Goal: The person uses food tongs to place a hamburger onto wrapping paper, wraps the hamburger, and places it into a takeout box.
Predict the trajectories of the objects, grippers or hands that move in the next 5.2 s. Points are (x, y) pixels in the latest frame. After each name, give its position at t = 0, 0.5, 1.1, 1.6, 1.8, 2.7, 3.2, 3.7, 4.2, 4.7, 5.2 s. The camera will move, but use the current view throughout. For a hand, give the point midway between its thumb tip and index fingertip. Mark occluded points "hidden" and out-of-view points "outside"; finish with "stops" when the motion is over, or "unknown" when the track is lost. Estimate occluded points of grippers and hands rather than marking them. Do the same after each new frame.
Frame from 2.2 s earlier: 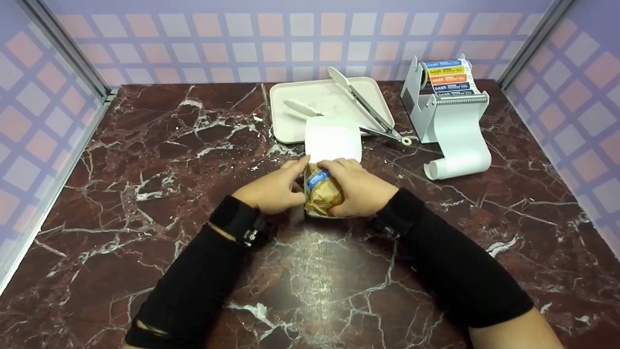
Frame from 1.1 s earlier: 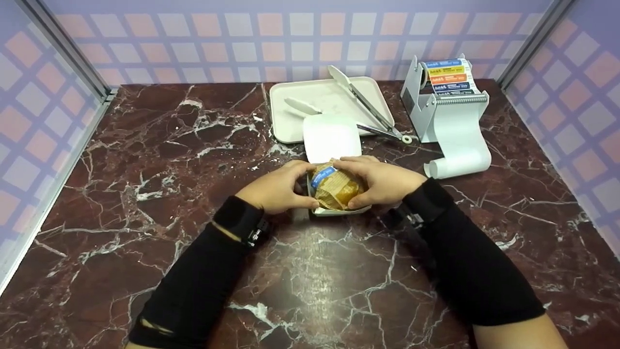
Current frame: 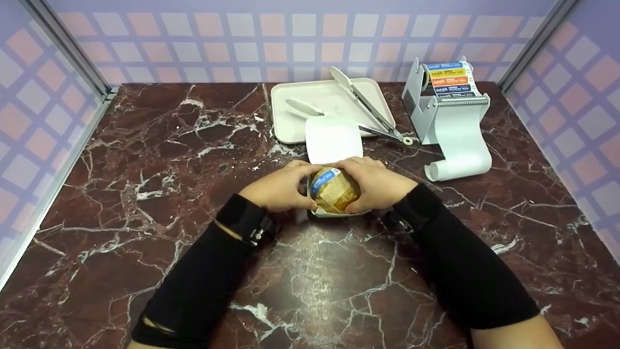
left hand: (319, 181) (326, 181) (325, 181) (325, 180) (325, 180) (317, 167) (308, 167) stops
right hand: (334, 186) (331, 184) (353, 138) (351, 128) (348, 124) (344, 135) (347, 152) (342, 164) (338, 163) stops

